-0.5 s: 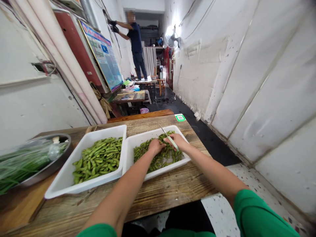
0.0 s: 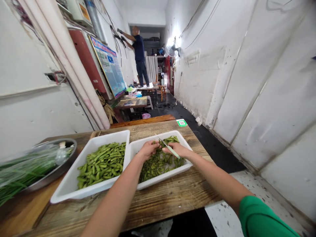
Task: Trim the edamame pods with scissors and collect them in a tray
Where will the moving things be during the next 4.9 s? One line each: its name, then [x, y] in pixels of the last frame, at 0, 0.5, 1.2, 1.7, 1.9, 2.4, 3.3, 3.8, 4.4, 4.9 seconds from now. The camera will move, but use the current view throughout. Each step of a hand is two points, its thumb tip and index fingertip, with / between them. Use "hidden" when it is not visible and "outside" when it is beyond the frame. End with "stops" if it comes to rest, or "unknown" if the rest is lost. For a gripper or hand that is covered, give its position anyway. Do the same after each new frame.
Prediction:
scissors with pale green handles: [168, 147] [170, 148] [170, 153] [169, 147] [170, 146] [171, 146] [172, 145] [171, 149] stops
left hand: [161, 144]/[159, 144] [159, 142]/[158, 145] [161, 151]/[156, 152] [156, 142]/[155, 141] [158, 142]/[157, 142] [158, 146]/[158, 142] [163, 142]/[163, 144] [164, 145]/[163, 147] [160, 141]/[157, 143] [158, 141]/[156, 140]
right hand: [164, 151]/[167, 151] [165, 152]/[169, 153] [166, 160]/[174, 159] [164, 147]/[166, 153] [164, 146]/[167, 153] [165, 149]/[172, 151] [165, 147]/[171, 149] [164, 151]/[170, 155] stops

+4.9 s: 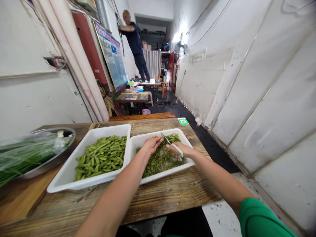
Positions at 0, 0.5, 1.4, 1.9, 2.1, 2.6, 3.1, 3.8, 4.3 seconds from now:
scissors with pale green handles: [172, 144] [173, 147] [178, 137] [173, 144] [172, 145] stops
handful of green edamame pods: [156, 141] [127, 129] hidden hidden hidden hidden hidden hidden hidden
left hand: [160, 137]/[158, 136] [132, 129]/[132, 126] [166, 154]/[171, 153] [165, 143]/[164, 140] [163, 139]/[160, 139] [163, 140]/[161, 140] [159, 139]/[157, 137] [161, 139]/[160, 136] [164, 142]/[162, 142]
right hand: [166, 147]/[172, 151] [167, 150]/[174, 152] [172, 137]/[174, 140] [167, 147]/[170, 147] [168, 148]/[169, 146] [168, 149]/[170, 147] [167, 149]/[170, 148] stops

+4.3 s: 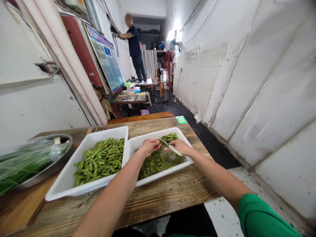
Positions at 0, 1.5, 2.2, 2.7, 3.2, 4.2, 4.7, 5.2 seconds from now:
scissors with pale green handles: [171, 147] [173, 140] [172, 144] [172, 147] [170, 144] [168, 145] stops
handful of green edamame pods: [157, 144] [163, 141] [158, 143] [155, 147] [153, 140] [156, 143] stops
left hand: [162, 142]/[160, 143] [166, 141]/[167, 143] [162, 138]/[162, 141] [160, 142]/[160, 144] [156, 138]/[153, 137] [160, 137]/[159, 139] [162, 140]/[160, 144] [163, 139]/[161, 142]
right hand: [166, 151]/[169, 150] [169, 141]/[172, 142] [165, 148]/[171, 150] [165, 152]/[172, 153] [164, 146]/[168, 149] [165, 148]/[166, 145] [165, 153]/[168, 149] [166, 149]/[168, 147]

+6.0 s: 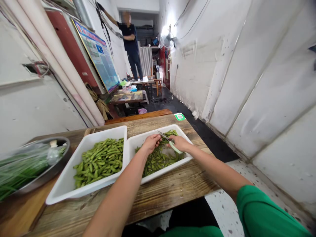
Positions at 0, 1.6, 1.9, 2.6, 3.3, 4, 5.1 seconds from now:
scissors with pale green handles: [170, 142] [186, 123] [179, 128] [169, 144] [170, 143] [169, 141] [172, 139]
handful of green edamame pods: [157, 140] [175, 136] [164, 135] [154, 140] [153, 140] [154, 142] [99, 135]
left hand: [162, 136]/[162, 137] [177, 137]/[178, 137] [169, 136]/[167, 139] [158, 139]/[159, 141] [159, 140]/[157, 140] [158, 137]/[153, 139] [106, 135]/[106, 133]
right hand: [168, 146]/[169, 142] [180, 122]/[181, 123] [173, 130]/[174, 131] [166, 149]/[167, 145] [165, 148]/[170, 148] [164, 143]/[168, 148] [166, 141]/[172, 143]

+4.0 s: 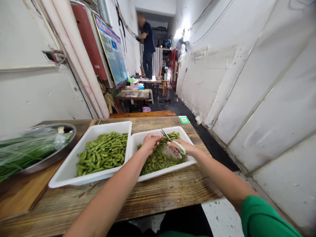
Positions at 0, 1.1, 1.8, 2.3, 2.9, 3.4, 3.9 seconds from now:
scissors with pale green handles: [173, 142] [176, 139] [191, 130] [186, 134] [180, 138] [176, 145] [176, 146]
handful of green edamame pods: [157, 140] [106, 126] hidden hidden hidden hidden hidden
left hand: [163, 135]/[158, 137] [113, 127]/[113, 125] [177, 140]/[182, 138] [172, 150]/[177, 149] [167, 142]/[164, 141] [167, 141]/[162, 142] [168, 144]/[163, 145]
right hand: [168, 143]/[171, 148] [170, 141]/[175, 144] [185, 130]/[185, 132] unknown

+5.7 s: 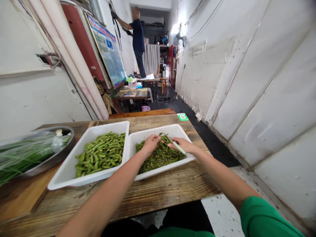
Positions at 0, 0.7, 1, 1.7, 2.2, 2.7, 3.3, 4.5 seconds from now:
scissors with pale green handles: [174, 144] [173, 145] [174, 144] [173, 144] [176, 138] [178, 135] [174, 142] [174, 141]
handful of green edamame pods: [158, 139] [158, 140] [158, 142] [158, 142] [157, 143] [169, 142] [160, 139] [155, 139]
left hand: [162, 137]/[161, 138] [164, 140]/[164, 142] [164, 140]/[162, 142] [164, 140]/[163, 141] [161, 139]/[161, 141] [172, 145]/[171, 144] [165, 137]/[165, 138] [160, 135]/[158, 136]
right hand: [170, 147]/[171, 146] [170, 150]/[172, 149] [169, 148]/[174, 149] [168, 147]/[173, 149] [170, 142]/[174, 144] [172, 137]/[174, 139] [170, 146]/[173, 148] [168, 143]/[172, 148]

